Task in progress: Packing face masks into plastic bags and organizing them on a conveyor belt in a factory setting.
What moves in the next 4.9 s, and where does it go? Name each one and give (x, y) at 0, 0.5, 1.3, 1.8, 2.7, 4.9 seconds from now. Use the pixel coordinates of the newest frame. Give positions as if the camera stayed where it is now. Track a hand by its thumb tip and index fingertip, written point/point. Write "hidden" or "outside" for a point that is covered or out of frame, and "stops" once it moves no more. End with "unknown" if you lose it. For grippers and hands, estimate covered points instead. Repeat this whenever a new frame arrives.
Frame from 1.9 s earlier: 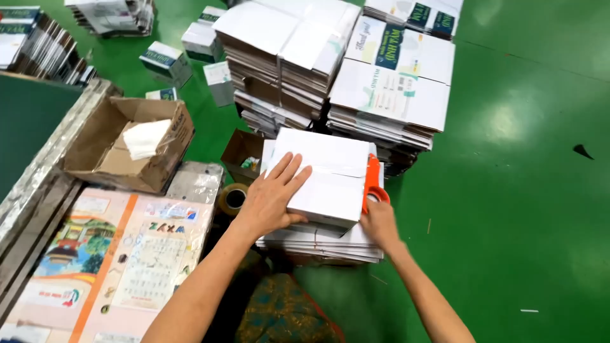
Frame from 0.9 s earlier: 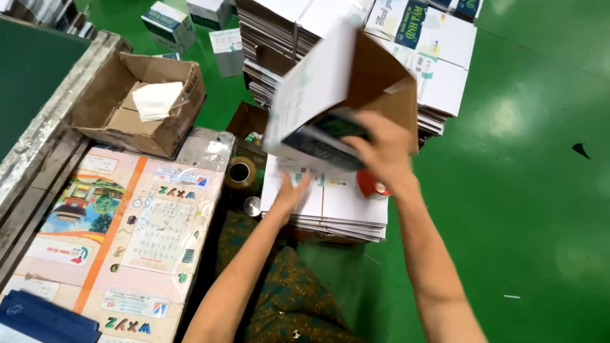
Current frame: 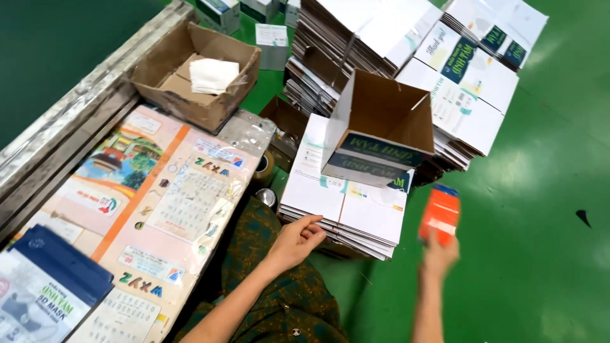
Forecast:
orange tape dispenser: (439, 216) (296, 189) (135, 174) (81, 195) stops
empty white tape core: (352, 208) (293, 228) (124, 241) (113, 197) (292, 176) hidden
yellowish packing tape roll: (263, 166) hidden hidden hidden hidden (256, 150)
left hand: (324, 235)/(322, 218) (288, 225)/(283, 200) (125, 231)/(118, 225) (131, 210)/(50, 182) (196, 210)/(181, 190) unknown
right hand: (433, 227)/(441, 226) (343, 222)/(328, 211) (169, 169)/(164, 143) (148, 212)/(132, 145) (291, 190)/(280, 183) (242, 162)/(246, 156)

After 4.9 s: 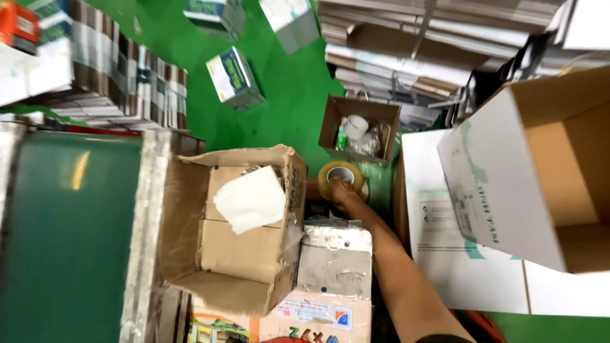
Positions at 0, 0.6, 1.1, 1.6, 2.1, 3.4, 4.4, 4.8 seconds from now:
orange tape dispenser: (286, 339) (286, 339) (286, 339) (286, 339) (286, 339) (268, 342) outside outside
yellowish packing tape roll: (340, 180) (313, 166) outside outside outside outside outside outside
right hand: (330, 197)/(331, 187) (330, 131)/(317, 147) outside outside outside (288, 334)/(298, 323) outside outside

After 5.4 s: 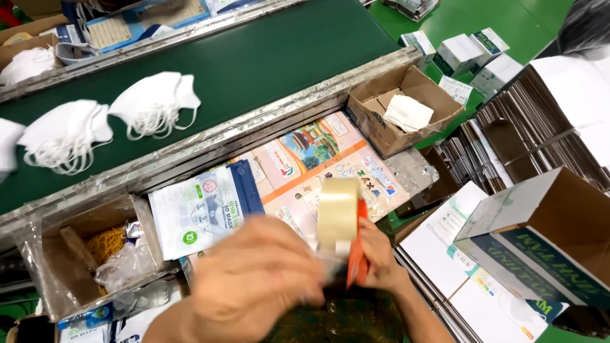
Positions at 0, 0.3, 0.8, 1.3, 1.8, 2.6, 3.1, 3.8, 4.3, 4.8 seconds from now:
white and green cardboard box: (539, 238) (539, 238) (539, 238) (539, 238) (539, 238) (538, 244) (526, 262) (586, 248) (482, 228) (482, 228)
orange tape dispenser: (355, 250) (331, 225) (343, 184) (355, 194) outside (565, 314) (544, 313) (544, 313) (544, 313) hidden
yellowish packing tape roll: (339, 214) (337, 214) (333, 213) (330, 213) (435, 263) (560, 322) (563, 319) hidden hidden hidden
left hand: (326, 283)/(323, 271) (320, 179)/(321, 174) (350, 173)/(351, 164) (350, 237)/(355, 235) (433, 285)/(434, 274) (487, 274)/(485, 272) (478, 284)/(471, 275) (459, 337)/(459, 332) (393, 239)/(395, 241) (159, 307)/(168, 312)
right hand: (333, 278)/(339, 240) (326, 263)/(330, 222) (339, 212)/(335, 203) (355, 223)/(356, 196) outside (522, 288)/(539, 282) (571, 312)/(596, 305) (524, 275)/(547, 274) (507, 274)/(542, 234) (410, 238)/(419, 218)

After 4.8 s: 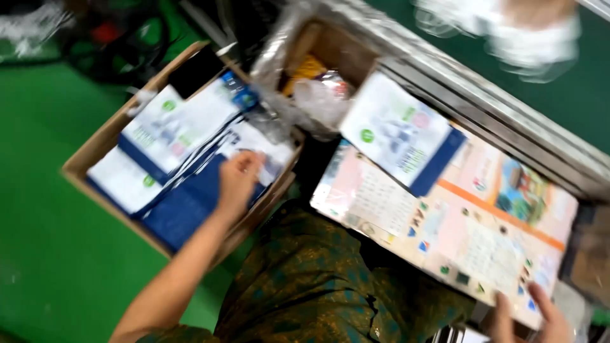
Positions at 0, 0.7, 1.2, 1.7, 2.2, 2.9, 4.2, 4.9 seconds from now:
stack of white face masks: hidden (433, 4) (433, 4) (433, 4) outside (504, 115) (427, 198) (457, 189)
white and blue mask pouch: (402, 131) (402, 131) (402, 131) (402, 131) (402, 131) (402, 131) (402, 131) (344, 115)
left hand: (261, 158)/(262, 167) (254, 176)/(257, 150) (249, 149)/(238, 136) (231, 177)/(208, 158) (483, 33)/outside (478, 107)/(482, 93) (427, 198)/(442, 173) (391, 147)/(387, 135)
right hand: (506, 299)/(532, 294) (416, 239)/(429, 225) (411, 240)/(421, 224) (416, 242)/(425, 229) (425, 229)/(432, 223) (549, 175)/outside (426, 200)/(446, 178) (437, 192)/(454, 180)

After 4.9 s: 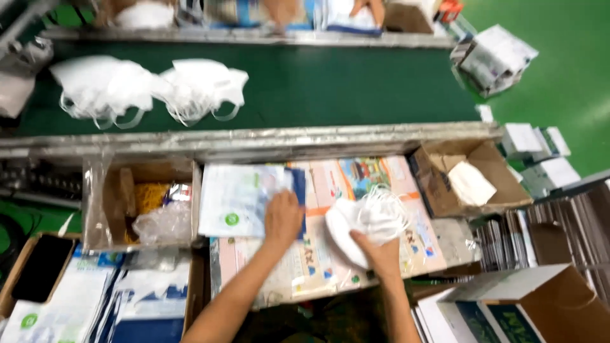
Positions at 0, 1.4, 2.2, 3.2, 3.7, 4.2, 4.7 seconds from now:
stack of white face masks: (367, 224) (371, 226) (380, 224) hidden hidden hidden hidden
white and blue mask pouch: (251, 201) (329, 199) (362, 222) (369, 246) (370, 242) (382, 196) (384, 195)
left hand: (303, 210)/(295, 202) (325, 196)/(327, 181) (382, 254)/(397, 235) (378, 239)/(382, 229) (388, 229)/(389, 223) (380, 152)/(369, 123) (213, 92)/(203, 70)
right hand: (352, 234)/(362, 218) (359, 232)/(370, 217) (373, 252)/(372, 240) (388, 248)/(393, 237) (395, 234)/(401, 235) (388, 209)/(435, 183) (398, 212)/(418, 196)

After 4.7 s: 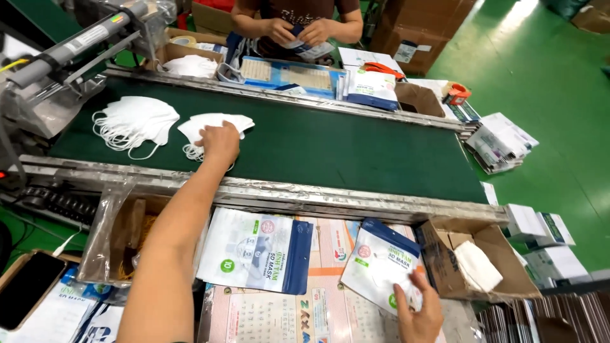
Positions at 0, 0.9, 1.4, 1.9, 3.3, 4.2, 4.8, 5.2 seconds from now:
stack of white face masks: (215, 133) (408, 317) (352, 339) outside hidden hidden hidden hidden
white and blue mask pouch: (255, 252) (255, 252) (255, 252) (255, 252) (331, 299) outside (370, 336) (359, 315)
left hand: (229, 142)/(225, 122) (345, 332)/(351, 295) (342, 338)/(332, 304) outside (365, 330)/(373, 296) (370, 340)/(371, 333) (377, 322)/(379, 313) (378, 290)/(379, 285)
right hand: (396, 288)/(418, 273) (405, 313)/(421, 297) (347, 332)/(356, 303) (335, 341)/(358, 288) (357, 326)/(355, 316) outside/(381, 340) (385, 329)/(391, 323) (388, 310)/(406, 296)

